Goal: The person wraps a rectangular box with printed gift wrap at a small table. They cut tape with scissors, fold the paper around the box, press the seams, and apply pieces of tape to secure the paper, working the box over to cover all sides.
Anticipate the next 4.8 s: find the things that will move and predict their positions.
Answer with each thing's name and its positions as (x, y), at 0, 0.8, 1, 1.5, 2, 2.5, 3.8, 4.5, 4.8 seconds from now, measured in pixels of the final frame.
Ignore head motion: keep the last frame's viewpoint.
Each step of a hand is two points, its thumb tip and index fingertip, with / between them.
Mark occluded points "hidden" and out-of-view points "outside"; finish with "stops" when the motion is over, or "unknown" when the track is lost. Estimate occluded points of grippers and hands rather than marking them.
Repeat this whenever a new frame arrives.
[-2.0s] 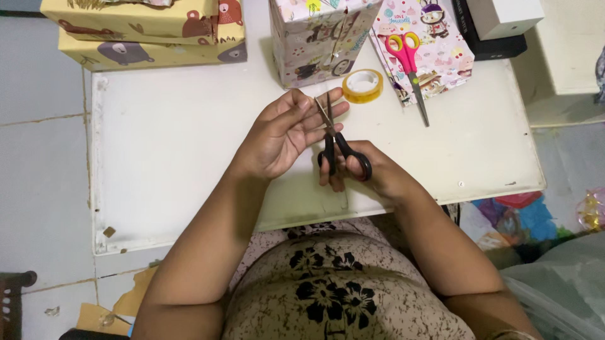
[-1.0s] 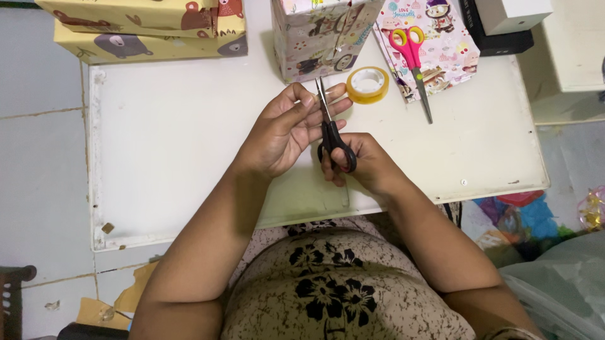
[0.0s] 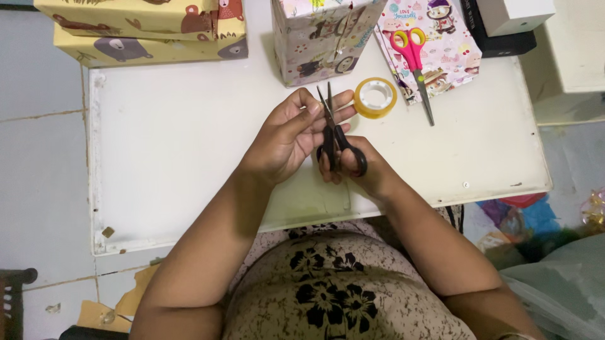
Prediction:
black-handled scissors: (334, 130) (355, 159) (366, 152) (359, 151) stops
yellowish tape roll: (374, 97) (330, 104) (329, 118) stops
box wrapped in pink cartoon paper: (323, 38) (323, 38) (323, 38) (323, 38) (323, 38) (323, 38) (349, 21) stops
left hand: (315, 103)/(316, 109) (320, 102)/(296, 95) (320, 115)/(301, 98) (329, 130)/(320, 103) (334, 133)/(336, 107) (332, 41)/outside (345, 69)/(349, 16) (347, 67)/(352, 15) (343, 62)/(348, 11)
right hand: (351, 156)/(328, 168) (377, 185)/(384, 160) (385, 176)/(390, 144) (346, 131)/(356, 101) (345, 113)/(348, 108) outside (365, 4)/(372, 8) (359, 6)/outside outside

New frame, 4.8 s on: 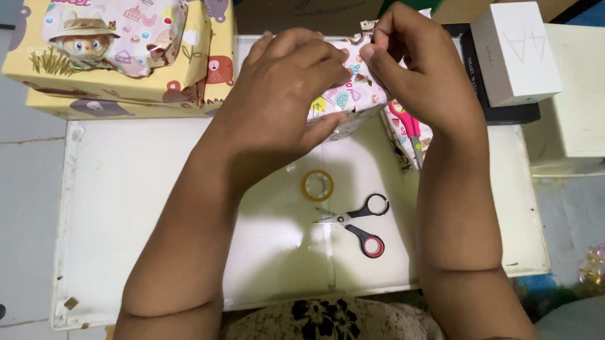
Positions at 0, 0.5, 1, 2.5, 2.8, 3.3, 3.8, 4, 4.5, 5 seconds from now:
black-handled scissors: (349, 221) (349, 221) (349, 221) (349, 221) (349, 221) (349, 221) (349, 221) (349, 221) (357, 208) (356, 210)
yellowish tape roll: (318, 185) (318, 185) hidden (346, 137) (347, 138) (348, 139) (342, 136) (340, 127) (348, 122) (360, 126)
box wrapped in pink cartoon paper: (348, 93) (317, 105) stops
left hand: (338, 121)/(346, 72) (347, 96)/(346, 38) (312, 144)/(314, 127) (312, 140)/(309, 142) (315, 142)/(311, 144) (318, 143)/(312, 144) (308, 138)/(304, 139) (300, 132)/(295, 135) (301, 135)/(296, 136) (308, 136)/(303, 141)
right hand: (368, 47)/(385, 52) (398, 111)/(418, 105) (312, 172)/(313, 154) (345, 141)/(357, 133) (345, 141)/(357, 132) (343, 140)/(356, 133) (342, 140)/(352, 122) (362, 172)/(374, 153) (377, 210)/(382, 195) (369, 217)/(346, 211)

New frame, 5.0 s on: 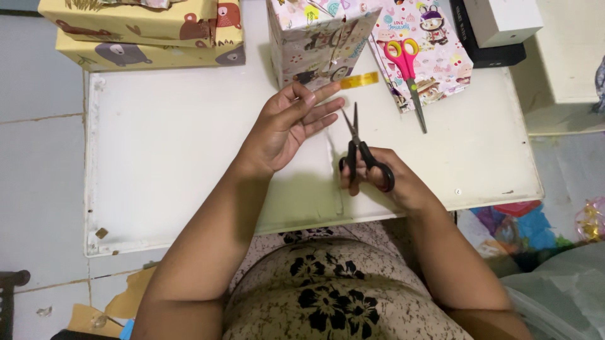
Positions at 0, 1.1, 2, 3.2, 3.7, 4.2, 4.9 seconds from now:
black-handled scissors: (358, 147) (341, 136) (363, 158) stops
yellowish tape roll: (358, 80) (368, 97) (330, 122) stops
left hand: (309, 96)/(305, 102) (323, 106)/(319, 110) (328, 115)/(307, 112) (298, 88)/(270, 46) (309, 89)/(271, 36) (312, 96)/(277, 44) (313, 93)/(275, 42)
right hand: (371, 171)/(349, 172) (339, 160)/(340, 164) (370, 152)/(381, 129) (370, 85)/(375, 86) outside outside outside

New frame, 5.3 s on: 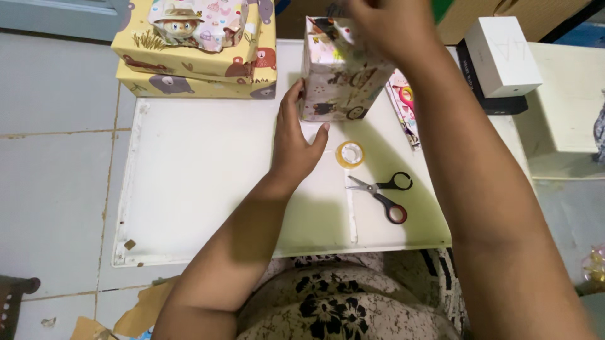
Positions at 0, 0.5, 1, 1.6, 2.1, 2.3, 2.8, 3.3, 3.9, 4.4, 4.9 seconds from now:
box wrapped in pink cartoon paper: (342, 69) (336, 72) (357, 75) (372, 84) (363, 85) (361, 91) (352, 84) (353, 82) (374, 86) (379, 95) (379, 93)
left hand: (326, 125)/(299, 80) (315, 124)/(289, 83) (297, 94)/(310, 78) (334, 134)/(317, 95) (321, 124)/(303, 88) (312, 119)/(283, 87) (319, 123)/(292, 84) (329, 131)/(288, 79) (338, 143)/(313, 88) (335, 140)/(325, 95) (335, 141)/(321, 91)

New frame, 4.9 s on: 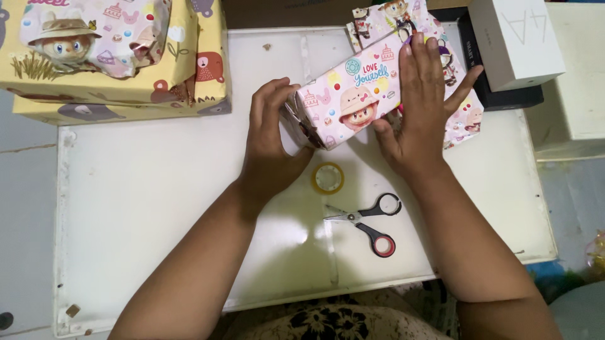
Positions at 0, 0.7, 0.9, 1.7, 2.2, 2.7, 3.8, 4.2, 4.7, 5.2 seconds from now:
box wrapped in pink cartoon paper: (364, 85) (333, 73) (336, 74) (346, 90) (334, 73) (328, 72) (336, 99) (328, 119) (325, 112) (324, 98)
left hand: (318, 141)/(294, 87) (308, 133)/(279, 85) (300, 129)/(287, 82) (310, 133)/(262, 67) (276, 114)/(263, 74) (254, 100)/(320, 97) (333, 148)/(251, 72) (331, 147)/(255, 73) (325, 137)/(245, 70) (327, 138)/(244, 69)
right hand: (370, 120)/(403, 47) (328, 151)/(351, 78) (351, 129)/(420, 57) (334, 141)/(382, 66) (333, 145)/(363, 78) (316, 155)/(340, 88) (345, 152)/(410, 116) (333, 171)/(396, 127) (335, 183)/(395, 107) (362, 147)/(397, 89)

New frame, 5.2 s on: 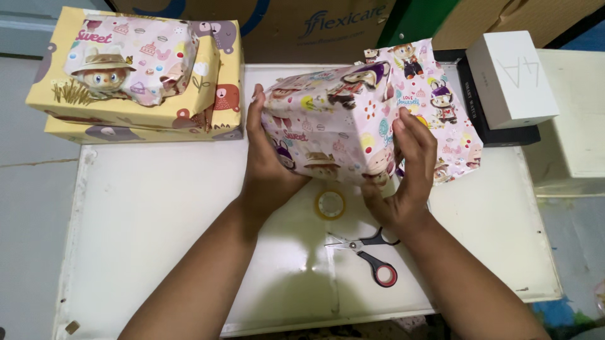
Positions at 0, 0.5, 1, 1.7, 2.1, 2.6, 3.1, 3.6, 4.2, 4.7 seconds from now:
box wrapped in pink cartoon paper: (331, 127) (332, 116) (349, 129) (353, 104) (347, 103) (347, 93) (352, 100) (352, 129) (343, 126) (354, 110)
left hand: (332, 165)/(257, 99) (334, 171)/(262, 118) (352, 201)/(306, 161) (346, 188)/(305, 143) (338, 183)/(312, 141) (331, 180)/(307, 125) (293, 146)/(279, 100) (316, 152)/(273, 96) (324, 152)/(265, 99) (316, 150)/(280, 98)
right hand: (366, 176)/(400, 122) (398, 139)/(380, 114) (397, 129)/(365, 122) (391, 116)/(355, 112) (389, 119)/(350, 121) (398, 118)/(361, 114) (393, 141)/(417, 102) (362, 150)/(422, 112) (356, 151)/(415, 130) (375, 156)/(426, 113)

